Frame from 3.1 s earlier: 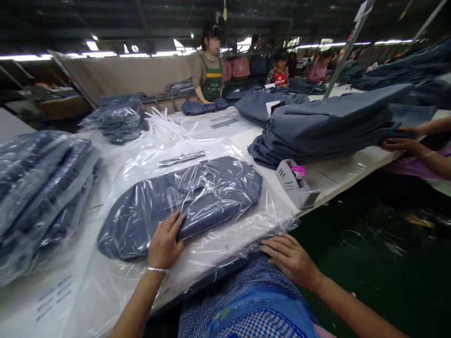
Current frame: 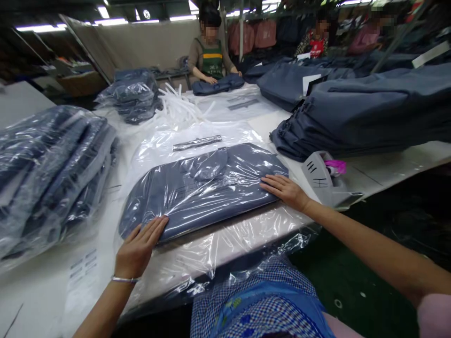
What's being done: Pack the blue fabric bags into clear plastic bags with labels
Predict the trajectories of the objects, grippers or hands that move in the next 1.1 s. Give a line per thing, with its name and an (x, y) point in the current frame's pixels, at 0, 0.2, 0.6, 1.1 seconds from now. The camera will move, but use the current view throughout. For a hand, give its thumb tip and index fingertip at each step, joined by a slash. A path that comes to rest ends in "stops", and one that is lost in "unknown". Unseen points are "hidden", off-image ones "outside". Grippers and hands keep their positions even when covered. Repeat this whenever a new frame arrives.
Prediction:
left hand: (150, 237)/(166, 221) (152, 239)/(169, 224) (154, 241)/(171, 225) (146, 259)/(161, 236)
right hand: (277, 189)/(262, 185) (285, 190)/(269, 188) (289, 198)/(266, 188) (276, 202)/(258, 195)

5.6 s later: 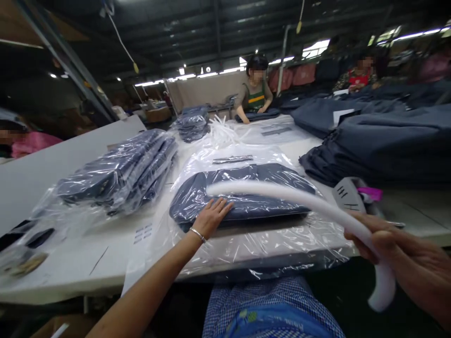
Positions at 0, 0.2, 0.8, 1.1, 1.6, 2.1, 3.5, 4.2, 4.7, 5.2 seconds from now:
white foam strip: (314, 202) (322, 270) (248, 224) (249, 224) (247, 220) (245, 223) hidden hidden hidden hidden
left hand: (221, 215)/(233, 205) (221, 210)/(231, 204) (218, 209)/(230, 203) (215, 211)/(229, 203) (216, 216)/(229, 205) (217, 219)/(232, 210) (213, 224)/(228, 209) (215, 222)/(230, 209) (218, 220)/(231, 209) (219, 222)/(233, 212)
right hand: (365, 236)/(345, 219) (323, 274)/(306, 259) (240, 227)/(237, 221) (240, 225)/(239, 223) (242, 223)/(239, 221) (255, 232)/(246, 224) (292, 223)/(288, 223) (288, 217)/(285, 213) (279, 261)/(266, 254) (266, 210)/(258, 209)

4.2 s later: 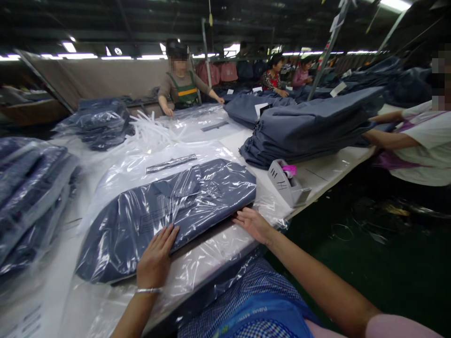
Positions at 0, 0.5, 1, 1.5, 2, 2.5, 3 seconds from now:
blue fabric bag in clear plastic bag: (173, 212) (173, 212) (173, 212) (182, 206) (191, 201) stops
left hand: (163, 251)/(178, 228) (167, 247)/(180, 227) (169, 248)/(183, 229) (173, 270)/(173, 249) (93, 325)/(111, 292) (103, 255)/(108, 263) (101, 249)/(89, 264)
right hand: (239, 214)/(237, 210) (241, 261)/(228, 261) (217, 216)/(210, 217) (208, 207)/(211, 209) (209, 207)/(211, 208) (208, 204)/(212, 207) (207, 204)/(213, 206)

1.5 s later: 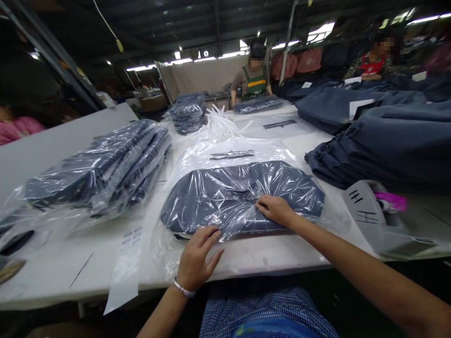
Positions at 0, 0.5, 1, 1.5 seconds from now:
blue fabric bag in clear plastic bag: (241, 198) (251, 197) stops
left hand: (218, 249)/(222, 231) (165, 257)/(177, 241) (176, 212)/(177, 218) (175, 207)/(167, 214)

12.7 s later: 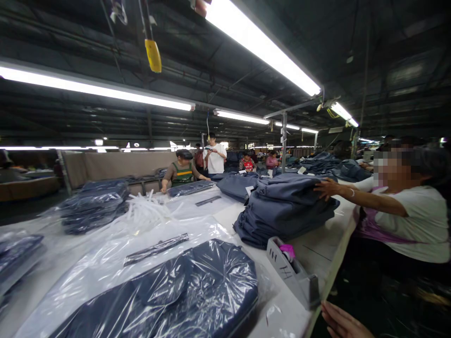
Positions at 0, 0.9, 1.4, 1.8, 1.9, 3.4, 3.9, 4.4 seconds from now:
blue fabric bag in clear plastic bag: (173, 299) (173, 299) (173, 299) (173, 299) (173, 299) (173, 299) (171, 316) (169, 301)

